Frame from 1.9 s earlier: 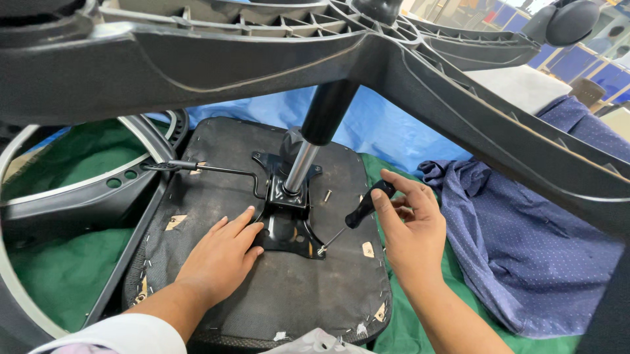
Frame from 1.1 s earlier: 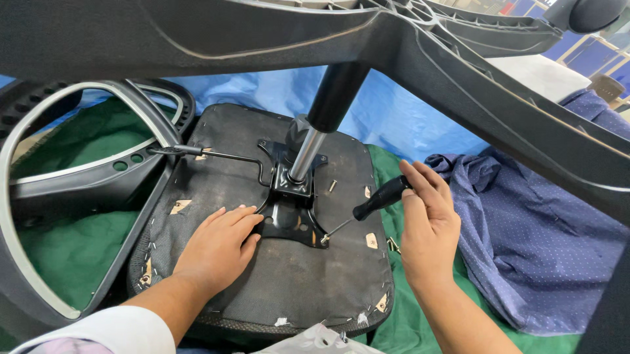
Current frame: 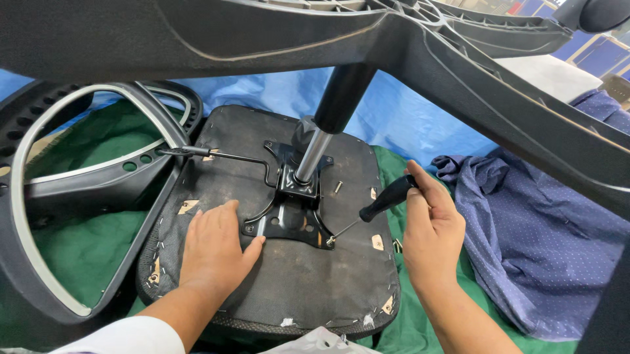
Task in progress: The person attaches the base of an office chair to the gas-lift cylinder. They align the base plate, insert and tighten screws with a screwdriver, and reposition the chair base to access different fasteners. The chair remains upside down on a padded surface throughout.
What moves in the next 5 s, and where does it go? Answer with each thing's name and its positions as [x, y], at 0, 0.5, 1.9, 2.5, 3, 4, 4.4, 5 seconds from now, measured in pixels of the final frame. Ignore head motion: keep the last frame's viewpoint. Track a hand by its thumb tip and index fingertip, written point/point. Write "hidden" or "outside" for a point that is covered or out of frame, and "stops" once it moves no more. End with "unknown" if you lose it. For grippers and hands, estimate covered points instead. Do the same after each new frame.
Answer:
left hand: [260, 238]/[236, 201] [258, 240]/[242, 214] stops
right hand: [411, 190]/[414, 165] [403, 191]/[407, 164] [394, 188]/[403, 166] [404, 189]/[406, 163] [404, 184]/[407, 160] [404, 185]/[406, 163] [396, 185]/[402, 166] [399, 187]/[403, 166]

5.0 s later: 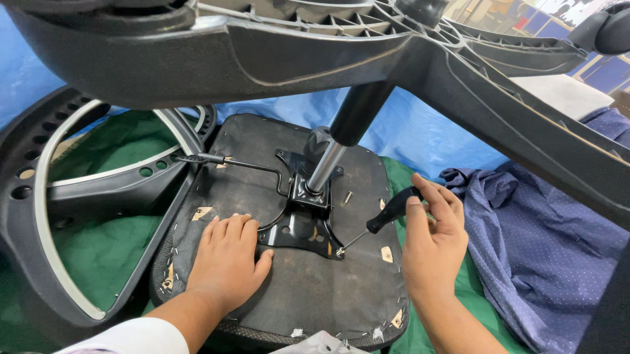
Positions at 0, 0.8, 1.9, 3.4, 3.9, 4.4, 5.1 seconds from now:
left hand: [268, 252]/[255, 220] [268, 251]/[254, 217] [268, 251]/[254, 218] [269, 257]/[270, 214] [264, 258]/[265, 230] stops

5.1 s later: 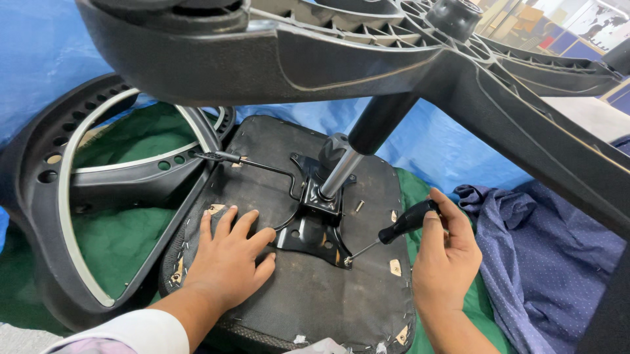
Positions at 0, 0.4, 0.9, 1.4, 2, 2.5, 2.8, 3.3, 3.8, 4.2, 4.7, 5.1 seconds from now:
right hand: [430, 214]/[435, 193] [431, 214]/[433, 192] [426, 215]/[430, 195] [427, 216]/[432, 196] [425, 217]/[429, 196] [426, 217]/[433, 195] [418, 217]/[426, 200] [423, 221]/[434, 198] [420, 218]/[430, 198] [413, 217]/[427, 203] stops

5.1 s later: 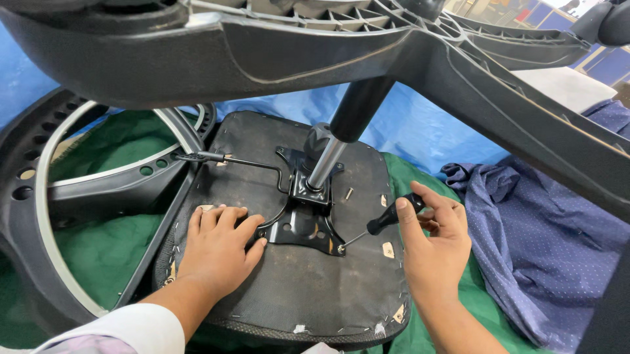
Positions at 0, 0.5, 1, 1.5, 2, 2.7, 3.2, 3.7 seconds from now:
left hand: [261, 243]/[261, 216] [261, 243]/[261, 217] [261, 244]/[261, 218] [261, 243]/[262, 219] [261, 244]/[262, 218] [260, 243]/[261, 218] [254, 245]/[267, 228] [257, 255]/[268, 225]

